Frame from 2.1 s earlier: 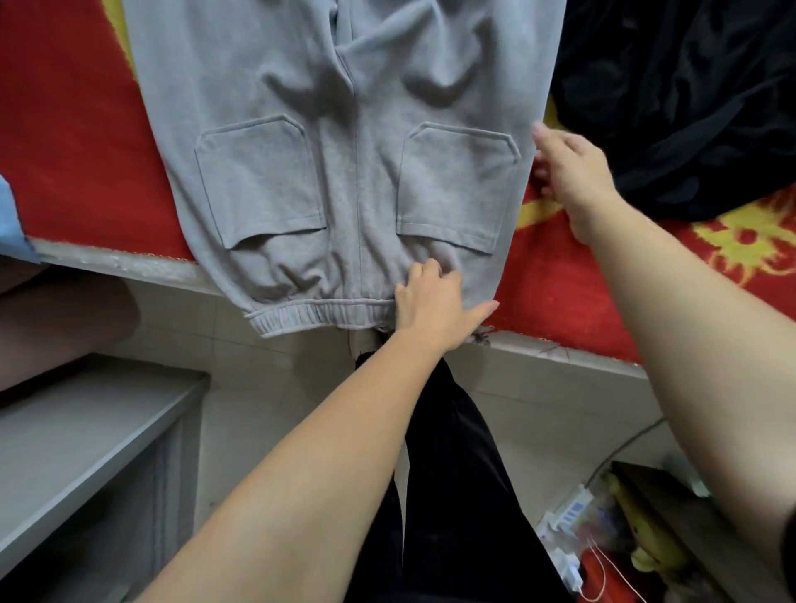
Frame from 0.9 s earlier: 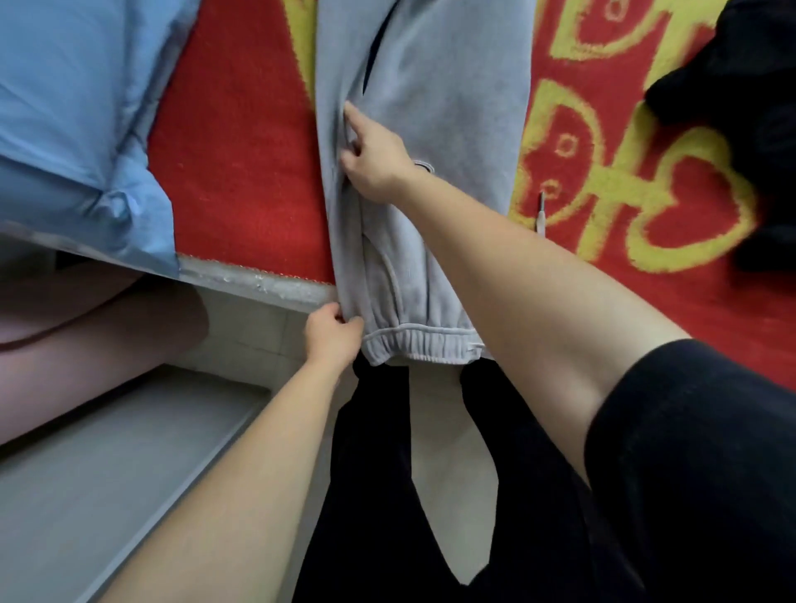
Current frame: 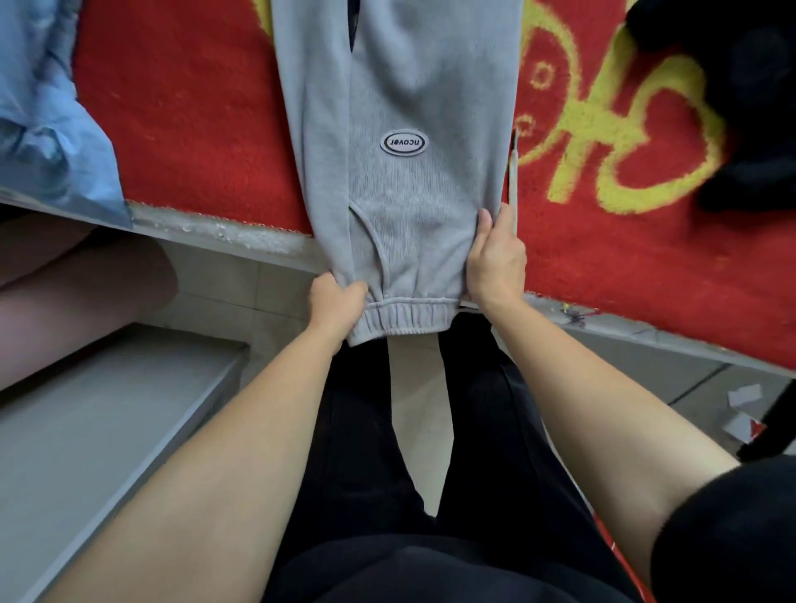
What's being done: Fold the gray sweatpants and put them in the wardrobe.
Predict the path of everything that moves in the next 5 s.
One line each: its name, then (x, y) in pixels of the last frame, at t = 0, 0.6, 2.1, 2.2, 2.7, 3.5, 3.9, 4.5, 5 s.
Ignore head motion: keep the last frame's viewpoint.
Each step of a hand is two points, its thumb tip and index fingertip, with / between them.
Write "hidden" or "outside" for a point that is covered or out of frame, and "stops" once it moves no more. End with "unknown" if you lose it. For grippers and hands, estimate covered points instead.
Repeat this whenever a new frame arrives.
gray sweatpants: (404, 112) outside outside outside outside outside outside outside outside
left hand: (361, 291)/(359, 282) (324, 125)/(287, 96) outside outside outside outside outside outside outside
right hand: (486, 215)/(490, 221) (529, 62)/(542, 29) outside outside outside outside outside outside outside

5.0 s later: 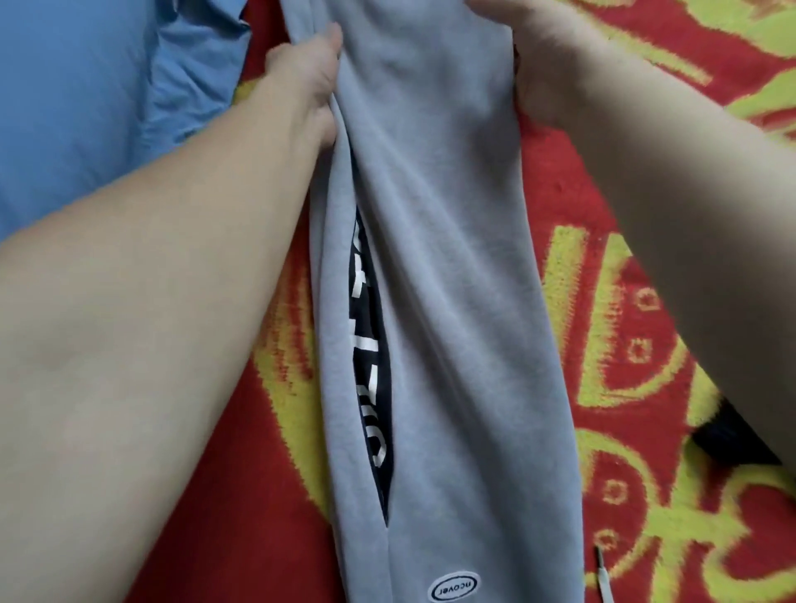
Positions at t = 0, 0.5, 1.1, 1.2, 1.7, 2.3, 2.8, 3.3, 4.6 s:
gray sweatpants: (435, 298) (428, 279) (446, 256) (451, 260) (456, 425) (463, 467) (453, 427) (447, 420) outside
left hand: (346, 43)/(346, 58) (337, 33)/(350, 43) outside outside (359, 355)/(362, 306) (400, 424)/(389, 384) (376, 236)/(360, 180) (396, 255)/(361, 188) outside
right hand: (455, 3)/(457, 28) outside outside outside (527, 343)/(494, 303) (509, 378)/(499, 361) (538, 149)/(547, 165) (476, 222)/(498, 163) outside

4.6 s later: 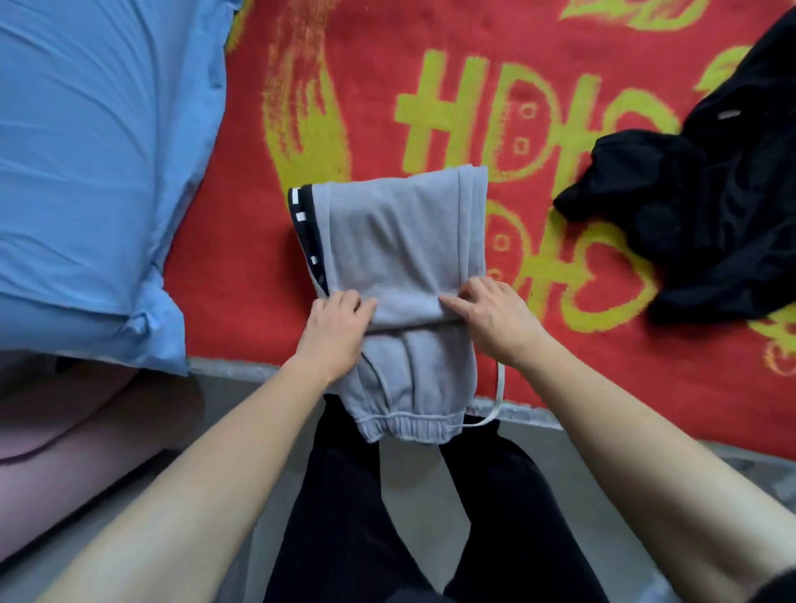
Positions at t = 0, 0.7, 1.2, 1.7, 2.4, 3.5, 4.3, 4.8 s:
gray sweatpants: (398, 292) (397, 284) (399, 290) (400, 289) (396, 297) (396, 254) (395, 243) (379, 239)
left hand: (353, 334)/(367, 301) (371, 283)/(362, 195) (375, 335)/(291, 310) (406, 396)/(363, 388) (388, 417)/(376, 403) (366, 311)/(370, 254) (367, 315)/(369, 251) (330, 264)/(338, 247)
right hand: (472, 322)/(446, 296) (421, 292)/(432, 206) (453, 327)/(512, 303) (483, 363)/(494, 355) (445, 383)/(465, 386) (438, 304)/(456, 324) (414, 284)/(436, 296) (396, 186)/(395, 191)

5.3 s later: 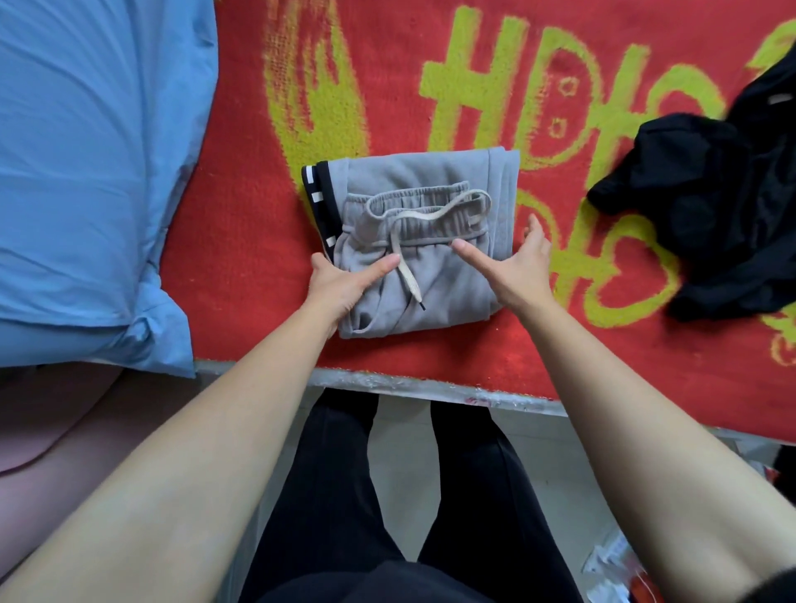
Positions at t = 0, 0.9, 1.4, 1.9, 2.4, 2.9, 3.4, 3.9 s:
gray sweatpants: (417, 242) (439, 226) (400, 495) hidden hidden hidden hidden hidden
left hand: (397, 256)/(339, 259) (429, 256)/(387, 162) unknown
right hand: (456, 245)/(527, 223) (488, 268)/(561, 177) unknown

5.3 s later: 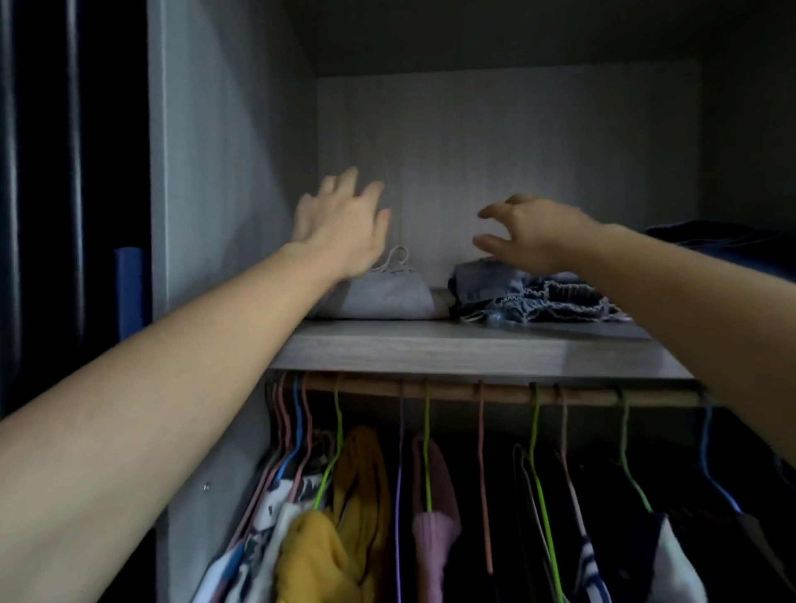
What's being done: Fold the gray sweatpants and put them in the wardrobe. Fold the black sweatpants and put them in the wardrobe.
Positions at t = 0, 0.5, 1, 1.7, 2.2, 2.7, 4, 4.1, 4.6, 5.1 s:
left hand: (385, 208)/(376, 181) (617, 221)/(592, 153) unknown
right hand: (472, 237)/(479, 207) outside unknown

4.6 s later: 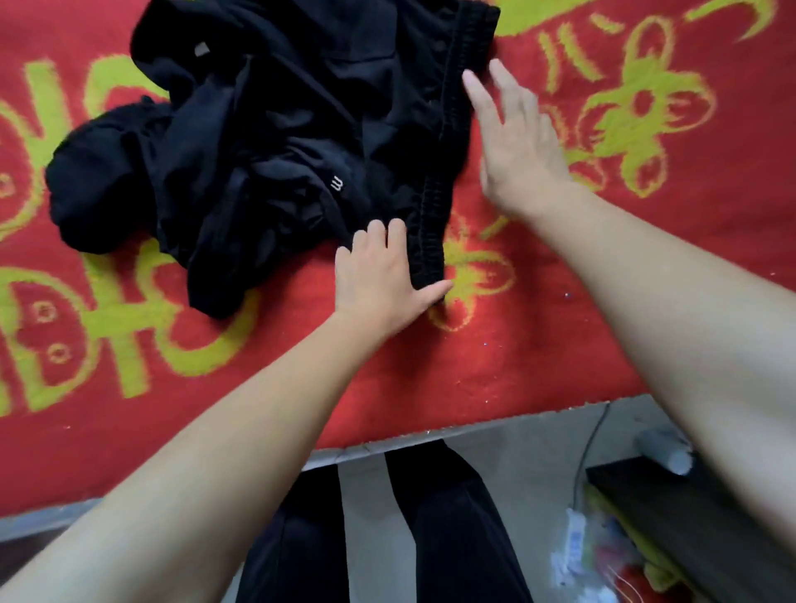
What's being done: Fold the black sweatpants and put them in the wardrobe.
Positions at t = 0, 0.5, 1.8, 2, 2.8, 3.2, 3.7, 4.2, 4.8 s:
left hand: (442, 277)/(392, 236) (313, 290)/(278, 232) unknown
right hand: (505, 154)/(476, 71) (446, 249)/(454, 209) unknown

